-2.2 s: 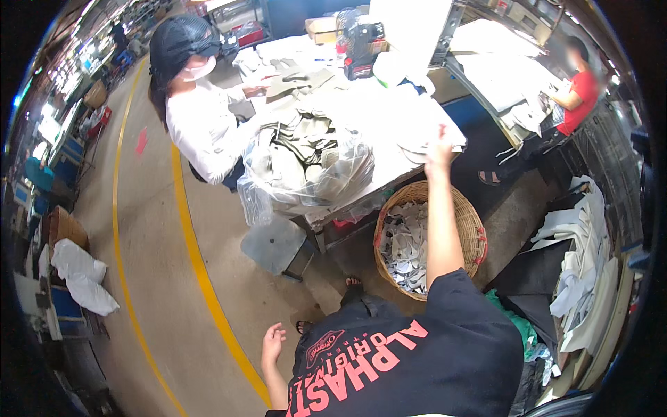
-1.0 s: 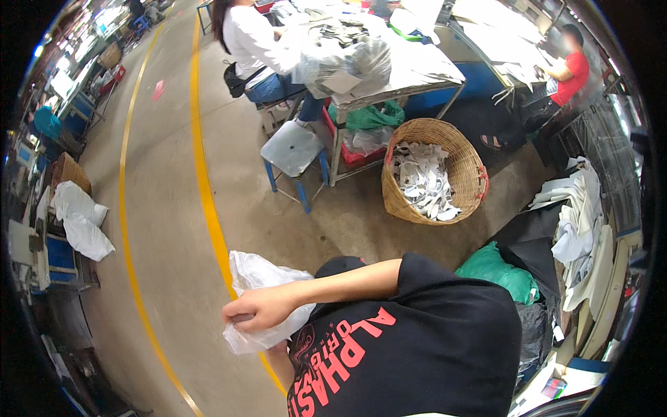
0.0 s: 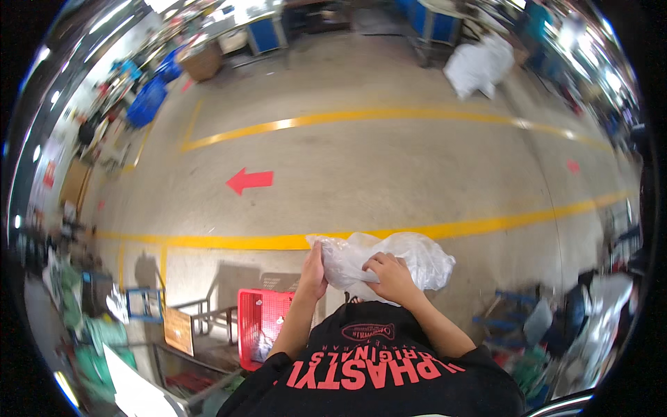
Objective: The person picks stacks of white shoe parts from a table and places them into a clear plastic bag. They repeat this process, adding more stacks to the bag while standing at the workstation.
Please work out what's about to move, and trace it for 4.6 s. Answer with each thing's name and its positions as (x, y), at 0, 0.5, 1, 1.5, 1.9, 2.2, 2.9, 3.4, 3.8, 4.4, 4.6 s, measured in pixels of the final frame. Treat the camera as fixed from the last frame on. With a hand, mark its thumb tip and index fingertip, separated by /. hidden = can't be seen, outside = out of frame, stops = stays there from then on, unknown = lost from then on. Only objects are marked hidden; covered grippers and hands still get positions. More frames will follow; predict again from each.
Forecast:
clear plastic bag: (380, 261) (287, 145) (238, 65) (255, 48) (221, 43) (202, 55) (221, 24) (224, 20) (223, 22) (217, 22) (208, 24)
clear plastic bag: hidden (84, 168) (84, 168) (84, 168) (84, 168) (84, 168) (195, 52) (188, 21) (217, 2) (237, 4) (237, 4)
left hand: (317, 242)/(329, 242) (236, 163)/(228, 162) (231, 107)/(231, 109) (237, 63)/(242, 66) (213, 56)/(217, 59) (187, 58)/(192, 63) (188, 50)/(189, 52) (195, 15)/(193, 17) (229, 2)/outside (206, 17)/(209, 19) (202, 28)/(205, 27)
right hand: (368, 278)/(368, 267) (294, 125)/(293, 125) (252, 38)/(249, 43) (266, 30)/(263, 34) (227, 31)/(232, 27) (206, 53)/(206, 55) (224, 18)/(227, 20) (229, 14)/(232, 14) (228, 18)/(231, 18) (211, 24)/(214, 25) (201, 26)/(203, 27)

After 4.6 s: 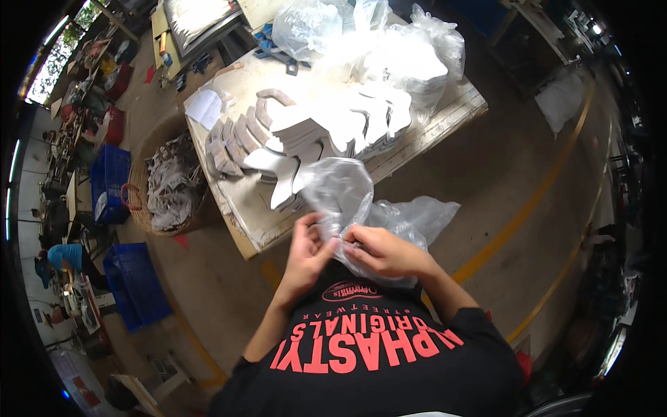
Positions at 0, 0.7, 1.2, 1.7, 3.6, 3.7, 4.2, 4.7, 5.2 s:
clear plastic bag: (365, 214) (229, 258) (188, 250) (202, 240) (170, 264) (170, 265) (174, 268) (164, 265) (157, 249)
stack of white shoe parts: (321, 123) (329, 118) (421, 29) (402, 48) (409, 44) stops
stack of white shoe parts: (279, 175) (279, 175) (279, 175) (279, 175) (272, 215) (273, 215) (263, 223) (225, 246) (238, 264)
left hand: (332, 241)/(321, 216) (173, 329)/(175, 303) (151, 292)/(138, 269) (163, 300)/(161, 269) (152, 296)/(131, 263) (152, 297)/(131, 264) (158, 293)/(134, 266) (187, 281)/(166, 243) (189, 297)/(189, 259)
right hand: (349, 250)/(351, 244) (341, 119)/(347, 104) (436, 32)/(461, 23) (395, 66)/(411, 47) (280, 220)/(283, 200) (282, 219)/(285, 199) (272, 220)/(272, 196) (231, 249)/(228, 229) (222, 246)/(220, 246)

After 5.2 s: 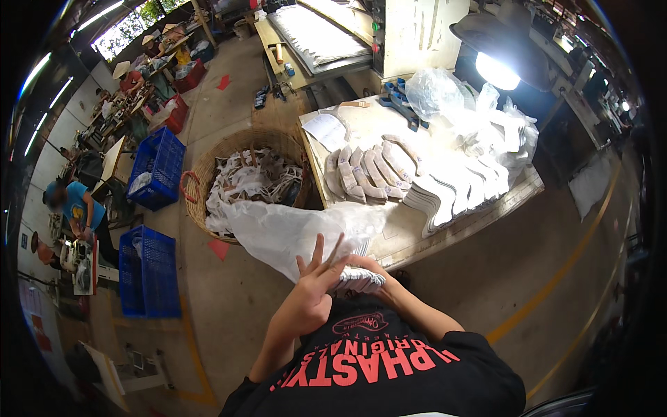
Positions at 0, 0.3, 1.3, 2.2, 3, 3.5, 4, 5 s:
clear plastic bag: (302, 235) (320, 223) (454, 247) (398, 200) (358, 232) (350, 231) (371, 244) (372, 228)
stack of white shoe parts: (360, 276) (367, 261) hidden hidden (400, 254) (387, 246) (387, 245) (391, 242)
left hand: (320, 295)/(350, 253) (336, 301)/(366, 266) (430, 235)/(430, 217) (379, 268)/(387, 256) (294, 245)/(314, 249) (289, 235)/(314, 239) (246, 139)/(244, 140) (351, 239)/(373, 241)
right hand: (344, 257)/(335, 258) (366, 235)/(362, 224) (441, 261)/(444, 242) (400, 240)/(411, 231) (412, 244)/(433, 241) (388, 251)/(396, 238) (389, 250)/(397, 240) (393, 244)/(401, 234)

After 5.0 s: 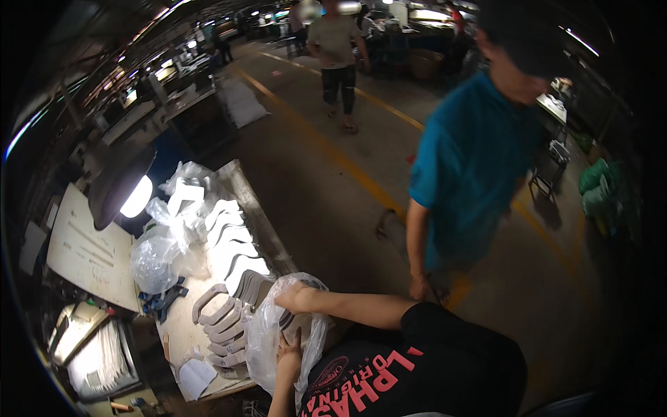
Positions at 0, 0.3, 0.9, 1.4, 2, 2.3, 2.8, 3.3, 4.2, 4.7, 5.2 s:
clear plastic bag: (283, 332) (279, 340) (268, 339) (249, 357) (271, 375) (273, 366) (261, 359) (202, 384) (219, 350) (242, 335) (239, 341)
stack of white shoe parts: (292, 313) (277, 324) (275, 295) (269, 315) (274, 308) (281, 307) (289, 302) (278, 314) (274, 304) (289, 298) (286, 297)
left hand: (300, 349)/(297, 328) (304, 350)/(297, 331) (307, 361)/(309, 342) (314, 349)/(314, 334) (311, 326)/(306, 322) (315, 331)/(308, 327) (296, 331)/(297, 327) (272, 334)/(249, 324) (315, 351)/(314, 346) (308, 361)/(311, 356) (312, 343)/(309, 328)
right hand: (294, 310)/(284, 304) (280, 316)/(269, 312) (274, 291)/(271, 290) (275, 306)/(269, 305) (278, 316)/(259, 306) (274, 310)/(259, 304) (286, 305)/(272, 305) (286, 311)/(267, 303) (293, 329)/(289, 317) (297, 324)/(299, 315) (251, 269)/(245, 266)

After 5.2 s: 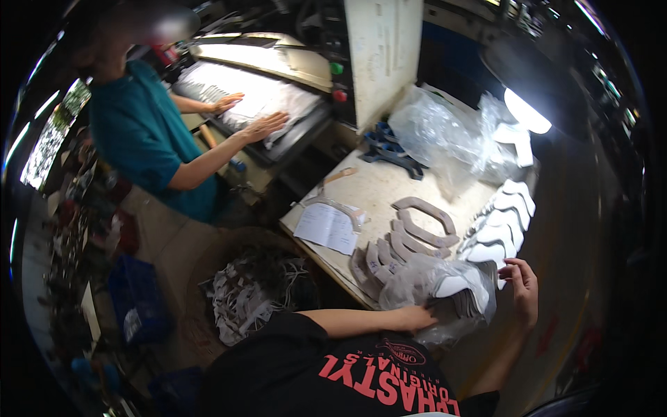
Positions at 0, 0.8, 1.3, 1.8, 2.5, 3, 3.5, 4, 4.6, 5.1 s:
clear plastic bag: (436, 297) (428, 298) (432, 299) (433, 302) (379, 342) (379, 342) (379, 342) (379, 342) (489, 329) (526, 342)
stack of white shoe parts: (485, 257) (482, 262) (490, 269) (527, 281) (497, 308) (443, 316) (444, 310) (452, 324) (442, 318) (444, 297)
left hand: (417, 330)/(430, 320) (418, 320)/(434, 298) (416, 322)/(428, 312) (413, 320)/(431, 304) (449, 318)/(462, 275) (430, 314)/(441, 282) (429, 306)/(435, 286) (420, 330)/(429, 317) (406, 347)/(406, 341) (420, 373)/(428, 375)
right hand: (505, 275)/(503, 263) (493, 277)/(507, 251) (503, 284)/(513, 259) (548, 286)/(559, 271) (537, 296)/(544, 274) (461, 309)/(468, 285) (447, 316)/(457, 296) (458, 333)/(469, 312) (442, 321)/(442, 305) (441, 302)/(442, 289)

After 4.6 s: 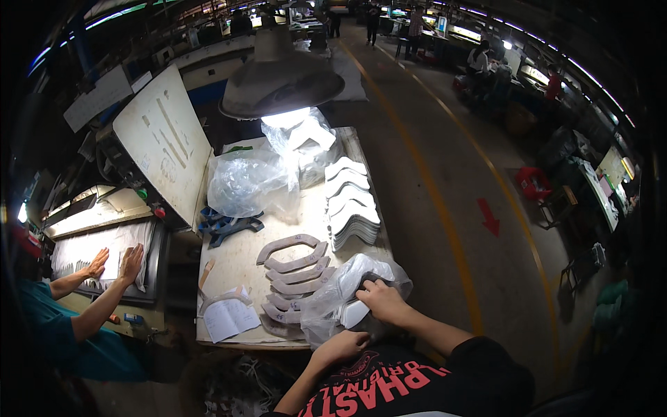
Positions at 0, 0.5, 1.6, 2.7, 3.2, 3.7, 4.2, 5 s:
clear plastic bag: (349, 300) (374, 288) (358, 290) (356, 288) (368, 284) (368, 283) (377, 286) (281, 329)
stack of white shoe parts: (357, 308) (342, 294) (367, 287) (365, 269) (363, 265) (370, 281) stops
left hand: (368, 345)/(366, 341) (398, 351)/(408, 344) (365, 343)/(361, 340) (371, 332)/(361, 342) (381, 343)/(373, 351) (374, 334)/(360, 333) (362, 336)/(336, 343) (367, 336)/(374, 313)
right hand: (372, 305)/(359, 296) (356, 294)/(348, 286) (361, 317)/(363, 312) (364, 291)/(349, 293) (356, 285)/(348, 280) (375, 312)/(364, 309) (396, 330)/(393, 322) (391, 281)/(385, 269)

